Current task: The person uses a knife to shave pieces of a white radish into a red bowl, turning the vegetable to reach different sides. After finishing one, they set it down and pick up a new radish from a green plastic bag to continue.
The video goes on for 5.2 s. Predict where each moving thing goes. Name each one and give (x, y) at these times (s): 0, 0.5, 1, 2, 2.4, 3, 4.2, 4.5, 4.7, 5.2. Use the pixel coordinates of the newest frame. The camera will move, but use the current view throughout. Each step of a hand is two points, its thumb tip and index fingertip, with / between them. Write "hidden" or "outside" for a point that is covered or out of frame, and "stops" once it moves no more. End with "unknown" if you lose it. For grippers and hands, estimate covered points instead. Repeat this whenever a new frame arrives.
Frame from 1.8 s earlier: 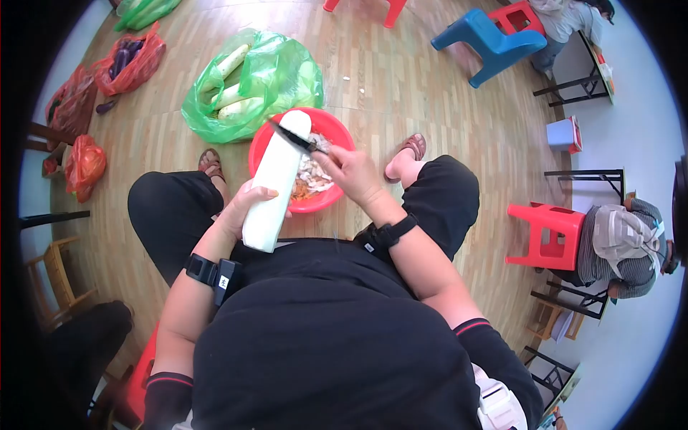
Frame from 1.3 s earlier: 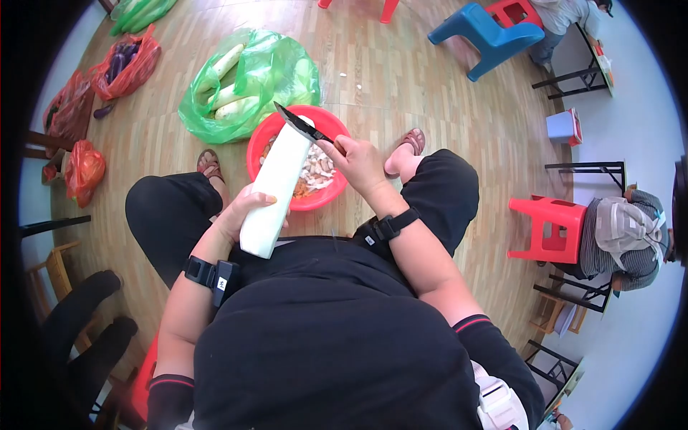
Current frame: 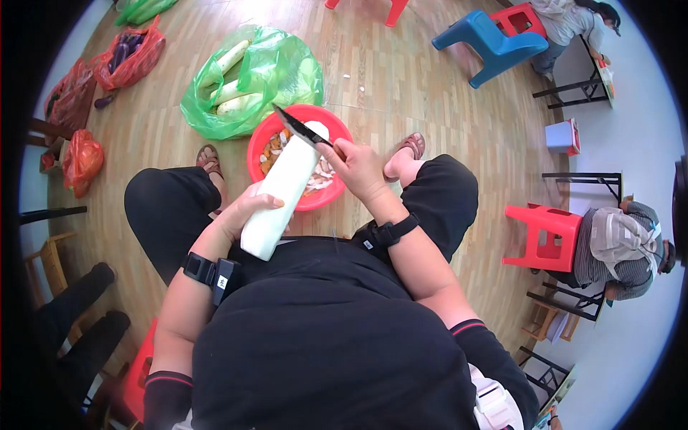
black-bladed knife: (308, 134) (324, 120) (313, 132) (306, 136) (318, 133) (320, 128) (312, 131) (294, 143) (326, 120) (328, 121)
right hand: (323, 146)/(340, 157) (335, 138)/(347, 152) (330, 143)/(339, 151) (320, 152)/(331, 166) (326, 143)/(333, 157) (326, 145)/(332, 159) (324, 148)/(338, 158) (308, 157)/(322, 167) (334, 138)/(344, 153) (335, 139)/(346, 152)

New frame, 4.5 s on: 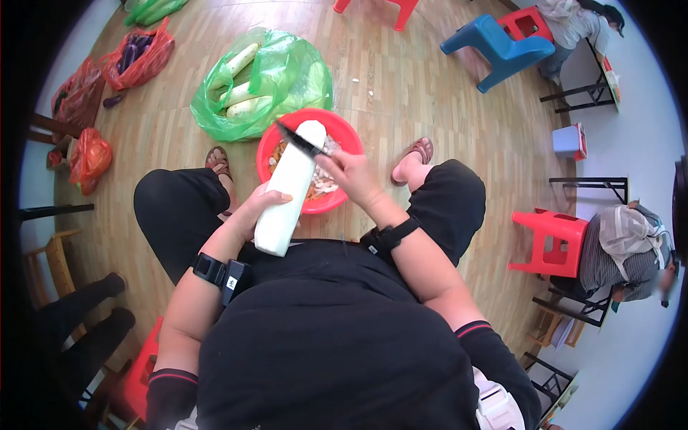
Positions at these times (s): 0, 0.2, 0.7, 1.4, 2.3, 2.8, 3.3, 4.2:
peeled white radish: (290, 185) (294, 184) (293, 185) (272, 171) (310, 181) (321, 172) (282, 181) (286, 187)
black-bladed knife: (305, 146) (337, 124) (339, 125) (327, 133) (356, 113) (365, 110) (301, 155) (292, 173)
left hand: (288, 196)/(295, 190) (285, 196)/(301, 193) (282, 197)/(303, 194) (266, 173)/(285, 178) (301, 188)/(324, 194) (334, 200)/(329, 174) (297, 199)/(288, 183) (299, 203)/(293, 189)
right hand: (319, 160)/(332, 170) (345, 141)/(355, 156) (346, 142)/(356, 155) (345, 156)/(351, 135) (342, 130)/(331, 143) (342, 127)/(342, 138) (319, 173)/(315, 165) (314, 184)/(315, 178)

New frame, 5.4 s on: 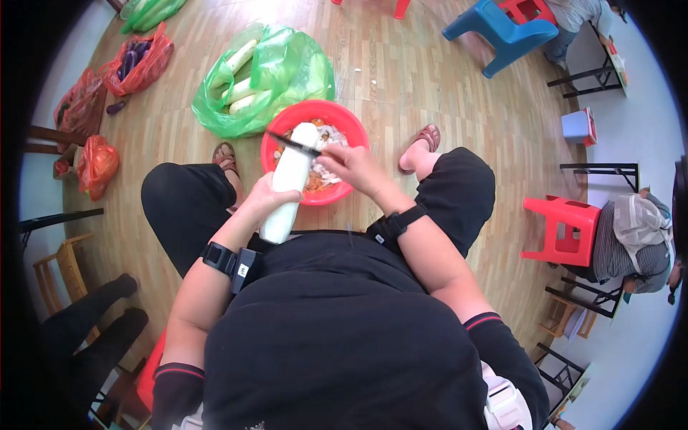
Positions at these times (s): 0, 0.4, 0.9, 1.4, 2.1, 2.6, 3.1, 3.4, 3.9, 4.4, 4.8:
black-bladed knife: (302, 148) (309, 139) (323, 126) (331, 122) (313, 138) (318, 135) (308, 143) (320, 131) (330, 125) (309, 142) (305, 161)
left hand: (301, 196)/(296, 182) (302, 196)/(295, 182) (303, 198)/(294, 180) (301, 196)/(291, 176) (299, 200)/(287, 181) (300, 199)/(288, 186) (298, 202)/(287, 185) (300, 203)/(281, 181) (300, 204)/(282, 181) (293, 206)/(275, 183) (291, 212)/(273, 186)
right hand: (320, 164)/(325, 160) (327, 154)/(331, 152) (338, 143)/(344, 141) (343, 139)/(348, 137) (329, 154)/(335, 155) (332, 149)/(338, 149) (324, 158)/(328, 156) (336, 146)/(341, 147) (342, 141)/(346, 141) (326, 159)/(330, 159) (322, 173)/(330, 173)

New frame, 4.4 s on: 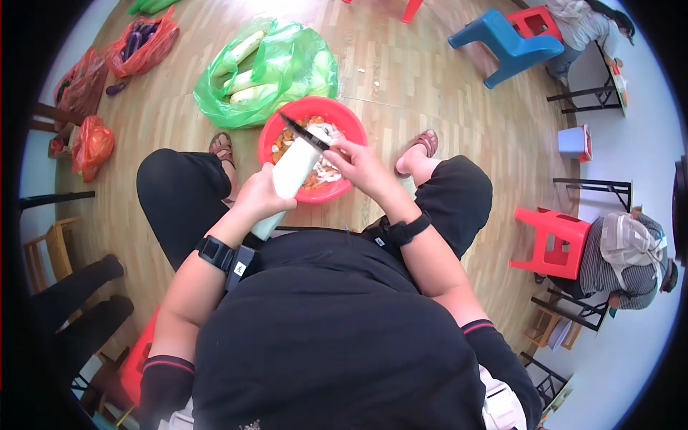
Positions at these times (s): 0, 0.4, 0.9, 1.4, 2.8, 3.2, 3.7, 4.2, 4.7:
peeled white radish: (288, 181) (290, 184) (291, 184) (294, 173) (311, 178) (298, 176) (283, 171) (287, 176) (291, 177)
black-bladed knife: (313, 139) (307, 157) (314, 138) (333, 124) (352, 112) (357, 105) (288, 163) (296, 153) (318, 133)
left hand: (291, 201)/(274, 177) (288, 207)/(272, 180) (297, 202)/(279, 176) (301, 189)/(297, 179) (314, 202)/(313, 172) (309, 200)/(306, 177) (296, 186)/(293, 175) (297, 195)/(288, 178) (298, 195)/(290, 180)
right hand: (328, 156)/(332, 157) (323, 170)/(331, 171) (332, 156)/(339, 157) (343, 142)/(350, 150) (362, 123)/(342, 131) (359, 122)/(347, 130) (311, 176)/(316, 172) (317, 166)/(323, 165) (336, 149)/(342, 149)

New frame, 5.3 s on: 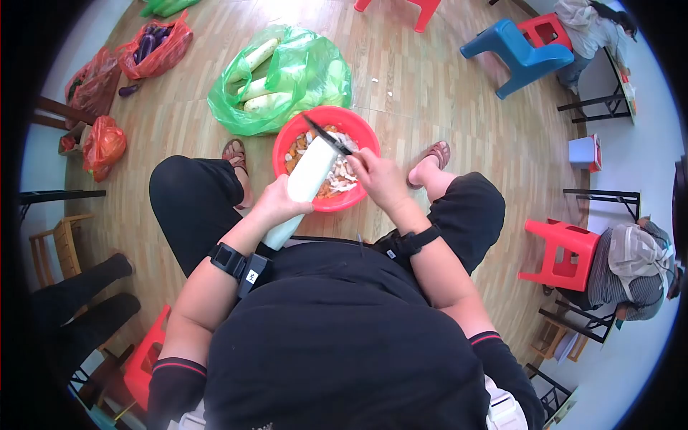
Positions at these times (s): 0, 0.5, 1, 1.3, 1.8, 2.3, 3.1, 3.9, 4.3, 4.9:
peeled white radish: (304, 187) (310, 186) (312, 189) (305, 190) (307, 192) (303, 191) (306, 179) (302, 174) (307, 172) (310, 179)
black-bladed knife: (332, 141) (349, 129) (351, 131) (318, 159) (337, 149) (350, 143) (358, 154) (346, 125) (323, 148) (337, 136)
left hand: (308, 206)/(295, 184) (316, 210)/(313, 191) (317, 213)/(311, 192) (306, 213)/(292, 187) (304, 213)/(290, 188) (308, 210)/(299, 184) (315, 204)/(295, 181) (321, 185)/(318, 175) (317, 182)/(320, 177) (317, 194)/(320, 183)
right hand: (350, 160)/(357, 161) (361, 152)/(367, 156) (363, 151)/(370, 156) (337, 173)/(346, 174) (354, 163)/(362, 166) (363, 159)/(371, 163) (368, 165)/(377, 175) (355, 151)/(360, 162) (343, 166)/(353, 172) (353, 156)/(364, 159)

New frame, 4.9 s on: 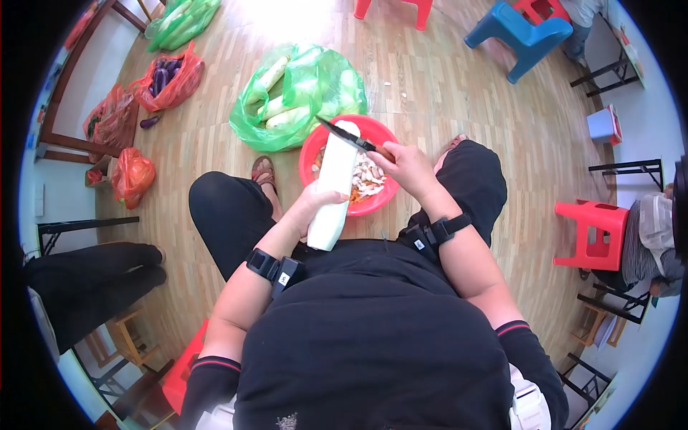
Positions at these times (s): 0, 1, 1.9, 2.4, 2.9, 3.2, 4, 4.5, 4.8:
black-bladed knife: (354, 140) (364, 129) (361, 137) (362, 135) (375, 125) (352, 142) (360, 137) (377, 129) (345, 159)
right hand: (371, 156)/(382, 158) (380, 146)/(392, 153) (376, 152)/(392, 161) (379, 153)/(394, 163) (386, 143)/(398, 155) (368, 159)/(376, 165) (378, 152)/(389, 159) (388, 146)/(398, 152) (365, 169)/(381, 175)

